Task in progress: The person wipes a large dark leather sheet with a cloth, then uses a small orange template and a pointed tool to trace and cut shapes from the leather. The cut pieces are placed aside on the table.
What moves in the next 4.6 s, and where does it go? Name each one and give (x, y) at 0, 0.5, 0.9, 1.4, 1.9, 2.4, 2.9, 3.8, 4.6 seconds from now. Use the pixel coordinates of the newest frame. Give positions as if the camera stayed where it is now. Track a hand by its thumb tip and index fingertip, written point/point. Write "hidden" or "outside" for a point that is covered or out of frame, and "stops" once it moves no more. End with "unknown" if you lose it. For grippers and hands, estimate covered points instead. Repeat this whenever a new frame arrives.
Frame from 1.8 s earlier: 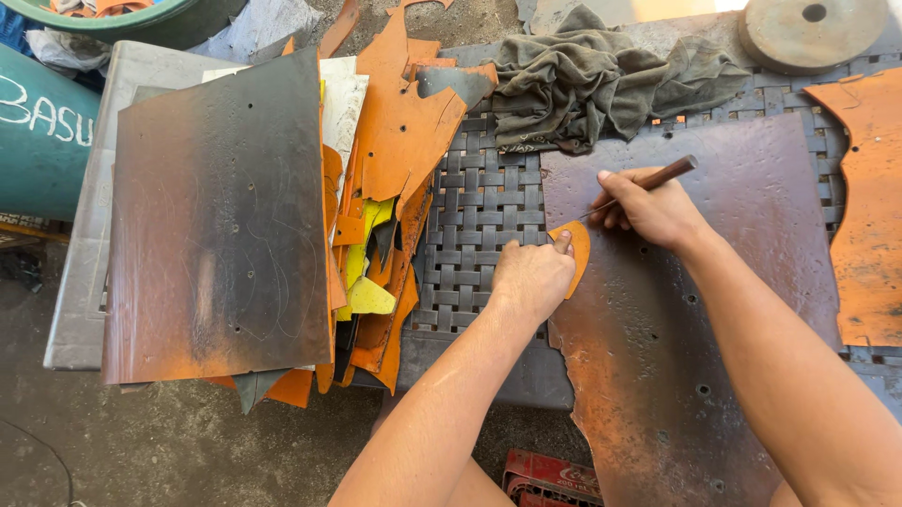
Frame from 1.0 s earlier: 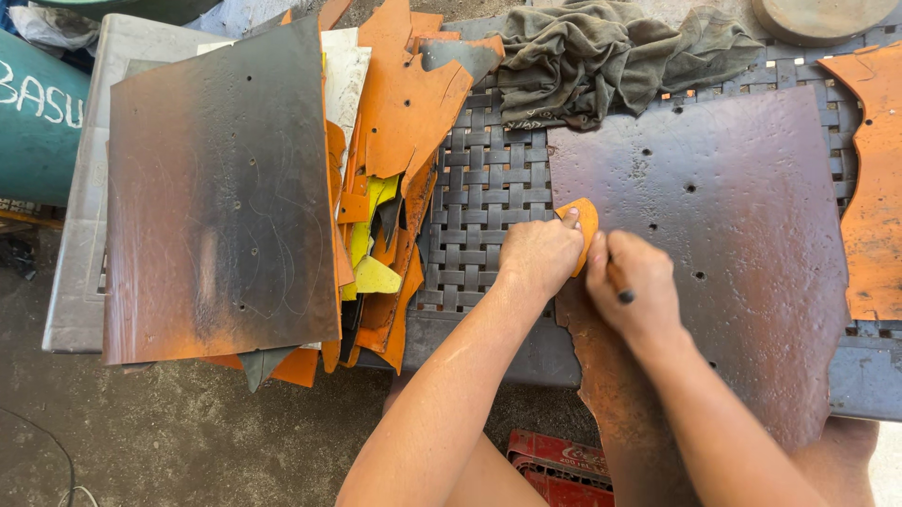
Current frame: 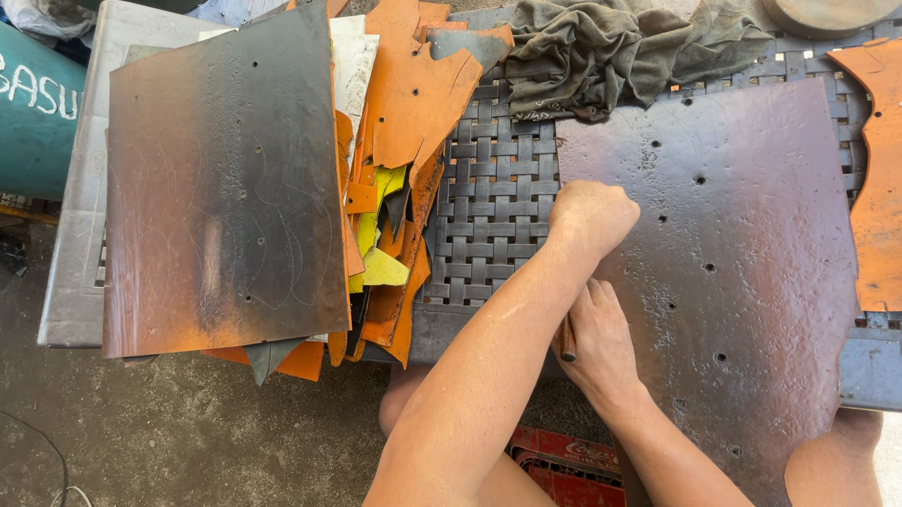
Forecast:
small orange curved template: hidden hidden (582, 245) (581, 253) (582, 241) (585, 232) (583, 234) (585, 312) (615, 281)
pointed tool with brown handle: (567, 335) (707, 284) (602, 174) (592, 186) (554, 194) (606, 142) (601, 145) (743, 289) (702, 304)
large dark leather sheet with ragged edge: (703, 282) (703, 282) (703, 282) (703, 282) (703, 282) (703, 282) (703, 282) (703, 282) (710, 307)
left hand: (593, 228)/(601, 228) (602, 236)/(603, 235) (604, 265)/(606, 271) (602, 266)/(608, 272) (601, 261)/(602, 262) (592, 251)/(589, 225) (604, 255)/(588, 229) (554, 339)/(561, 293) (606, 293)/(608, 249)
right hand: (549, 311)/(564, 285) (679, 241)/(664, 235) (568, 184)/(574, 204) (566, 200)/(567, 217) (530, 196)/(551, 190) (578, 147)/(583, 169) (570, 150)/(576, 172) (705, 291)/(736, 281) (667, 303)/(684, 266)

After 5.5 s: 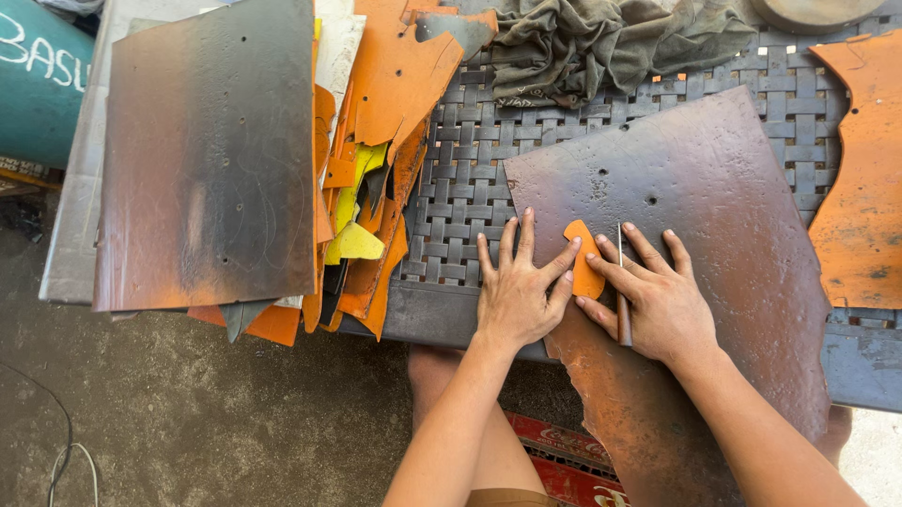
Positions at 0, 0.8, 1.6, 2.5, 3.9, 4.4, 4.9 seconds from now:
small orange curved template: (586, 261) (587, 259) (585, 259) (587, 259) (595, 257) (603, 273) hidden
pointed tool with brown handle: (622, 289) (621, 289) (623, 287) (620, 289) (615, 337) (652, 347) (624, 348)
left hand: (572, 274)/(580, 241) (573, 272)/(581, 243) (554, 275)/(581, 243) (578, 281)/(580, 243) (566, 275)/(578, 250) (580, 266)/(581, 271) (590, 267)/(590, 268)
right hand: (583, 302)/(595, 258) (582, 298)/(594, 255) (581, 298)/(594, 253) (582, 296)/(594, 253) (604, 304)/(619, 315) (621, 320)/(605, 320) (591, 317)/(588, 317)

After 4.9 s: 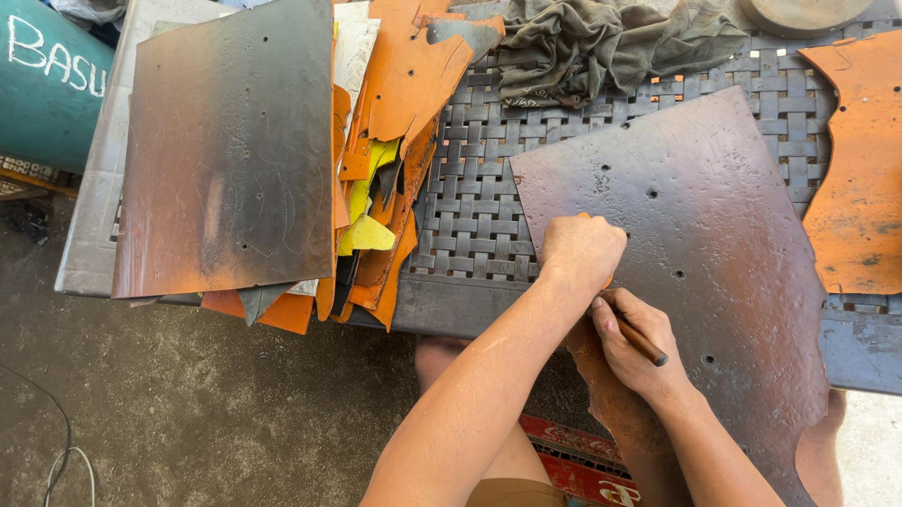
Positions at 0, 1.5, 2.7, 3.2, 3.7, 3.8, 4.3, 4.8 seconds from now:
small orange curved template: hidden (585, 275) (591, 255) (588, 255) (582, 264) (574, 279) (593, 300) (642, 243)
pointed tool with brown handle: (630, 331) (590, 212) (586, 168) (602, 155) (719, 219) (757, 256) (758, 278) (685, 277)
left hand: (596, 256)/(596, 257) (632, 285)/(624, 286) (616, 279)/(613, 280) (618, 277)/(609, 272) (600, 308)/(584, 281) (575, 330)/(569, 286) (576, 329)/(571, 288) (633, 271)/(628, 235)
right hand: (598, 301)/(595, 303) (555, 222)/(571, 243) (554, 175)/(581, 198) (570, 161)/(590, 186) (687, 201)/(679, 206) (723, 227)/(716, 228) (726, 253)/(730, 242) (640, 299)/(651, 245)

